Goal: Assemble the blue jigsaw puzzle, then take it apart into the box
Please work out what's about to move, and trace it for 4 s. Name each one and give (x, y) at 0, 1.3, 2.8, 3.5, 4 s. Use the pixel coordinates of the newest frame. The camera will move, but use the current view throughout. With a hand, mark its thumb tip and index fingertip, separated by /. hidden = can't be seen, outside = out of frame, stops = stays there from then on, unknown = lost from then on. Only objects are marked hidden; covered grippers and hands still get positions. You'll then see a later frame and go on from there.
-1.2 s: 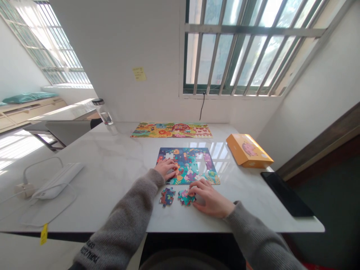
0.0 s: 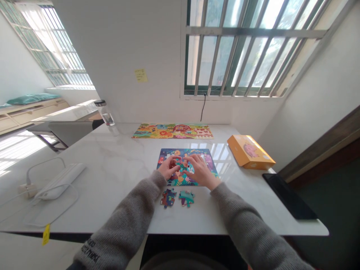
teal and orange puzzle piece: (183, 167) (186, 169) (202, 164) stops
left hand: (181, 167)/(181, 159) (185, 173)/(185, 160) (196, 169)/(200, 165) (196, 170)/(201, 166) (183, 169)/(184, 171)
right hand: (185, 170)/(183, 159) (194, 171)/(192, 167) (207, 166)/(203, 163) (210, 167)/(203, 166) (196, 180)/(190, 178)

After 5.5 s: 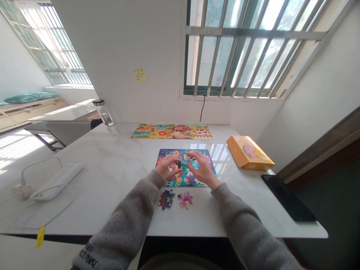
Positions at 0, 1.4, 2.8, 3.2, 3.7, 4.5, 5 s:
turquoise and purple puzzle piece: (184, 164) (186, 164) (188, 165) (189, 165) (203, 167) (207, 172) (207, 171)
left hand: (181, 169)/(180, 163) (184, 171)/(186, 160) (183, 168)/(183, 163) (185, 172)/(186, 166) (185, 175)/(186, 167) (185, 177)/(185, 174) (185, 177)/(186, 174)
right hand: (188, 163)/(185, 154) (189, 166)/(187, 158) (191, 165)/(194, 167) (193, 172)/(190, 165) (202, 171)/(201, 163) (207, 176)/(205, 172) (208, 175)/(204, 172)

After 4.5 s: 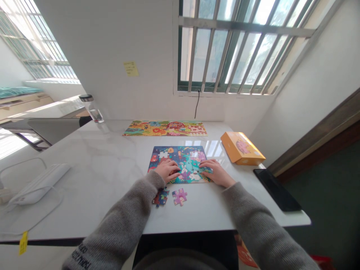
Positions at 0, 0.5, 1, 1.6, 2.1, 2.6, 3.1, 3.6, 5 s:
pink puzzle piece: (179, 197) (179, 197) (179, 197) (179, 197) (181, 197) (182, 177) (182, 174) (182, 176) (196, 155)
left hand: (180, 174)/(180, 171) (179, 174)/(180, 171) (179, 174)/(181, 171) (178, 175)/(180, 171) (176, 204)/(181, 191) (174, 183)/(180, 176) (173, 180)/(177, 173) (175, 181)/(179, 174) (176, 180)/(178, 172)
right hand: (201, 172)/(199, 168) (203, 171)/(199, 169) (205, 169)/(199, 168) (208, 170)/(202, 171) (206, 170)/(201, 170) (205, 170)/(200, 168) (187, 179)/(181, 171) (186, 181)/(182, 176) (198, 156)/(193, 154)

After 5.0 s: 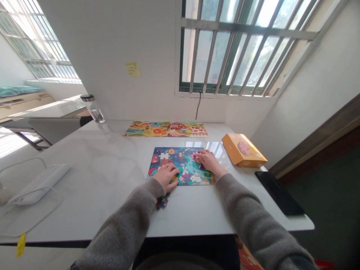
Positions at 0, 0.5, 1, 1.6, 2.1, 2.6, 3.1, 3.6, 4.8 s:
dark blue puzzle piece: (162, 202) (162, 202) (162, 199) (180, 201) (182, 200) (179, 189) (178, 167) (179, 165) (179, 169)
reddish-brown puzzle piece: hidden hidden (161, 201) (179, 203) (181, 201) stops
left hand: (177, 181)/(179, 174) (177, 181)/(179, 174) (159, 202)/(166, 192) (174, 206)/(180, 201) (174, 203)/(178, 200) (174, 194)/(176, 189) (176, 173)/(175, 169) (178, 172)/(176, 169) (174, 176)/(174, 174)
right hand: (199, 157)/(194, 156) (194, 163)/(191, 155) (193, 163)/(191, 156) (194, 163)/(191, 156) (194, 163)/(191, 156) (194, 163)/(191, 156) (194, 160)/(190, 157) (183, 164)/(180, 159) (183, 176)/(180, 163)

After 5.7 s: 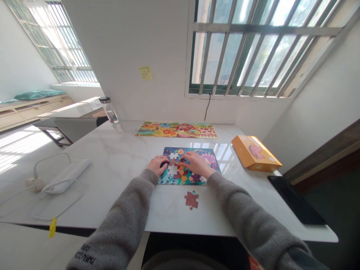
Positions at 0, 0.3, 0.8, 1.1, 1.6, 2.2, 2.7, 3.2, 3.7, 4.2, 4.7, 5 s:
reddish-brown puzzle piece: (192, 200) (192, 200) (192, 200) (192, 200) (192, 200) (192, 200) (191, 199) (191, 199) (192, 197) (193, 198) (192, 188) (185, 172)
left hand: (166, 164)/(169, 162) (166, 165)/(170, 161) (167, 165)/(171, 160) (168, 166)/(172, 160) (170, 165)/(173, 158) (171, 165)/(173, 158) (171, 165)/(172, 158) (174, 166)/(176, 159) (186, 183)/(186, 184) (185, 181)/(186, 181) (186, 176)/(186, 177) (184, 169)/(183, 169)
right hand: (181, 164)/(181, 160) (176, 159)/(176, 156) (175, 158)/(173, 156) (176, 157)/(173, 156) (175, 162)/(172, 156) (181, 166)/(180, 164) (193, 209)/(191, 193) (194, 209)/(185, 194) (195, 206)/(189, 195) (195, 208)/(190, 194) (191, 184)/(193, 183) (186, 167)/(190, 167)

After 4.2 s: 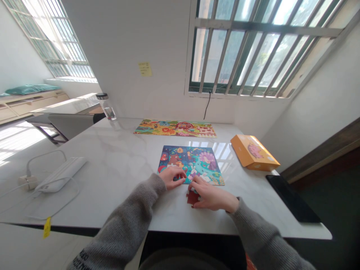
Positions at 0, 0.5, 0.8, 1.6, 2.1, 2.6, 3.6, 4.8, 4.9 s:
reddish-brown puzzle piece: (192, 197) (191, 187) (185, 171) (184, 167) (181, 167) (178, 168) (179, 170) (176, 168) (176, 168)
left hand: (185, 180)/(186, 180) (185, 175)/(185, 176) (183, 168)/(182, 168) (182, 172)/(184, 165) (180, 173)/(179, 166) (160, 167)/(166, 168) (177, 176)/(180, 163) (170, 170)/(173, 160) (165, 167)/(170, 162)
right hand: (195, 207)/(189, 193) (191, 183)/(193, 182) (186, 166)/(190, 166) (188, 163)/(188, 163) (184, 172)/(182, 165) (180, 171)/(179, 168) (184, 167)/(181, 160) (181, 172)/(179, 167) (181, 172)/(177, 168)

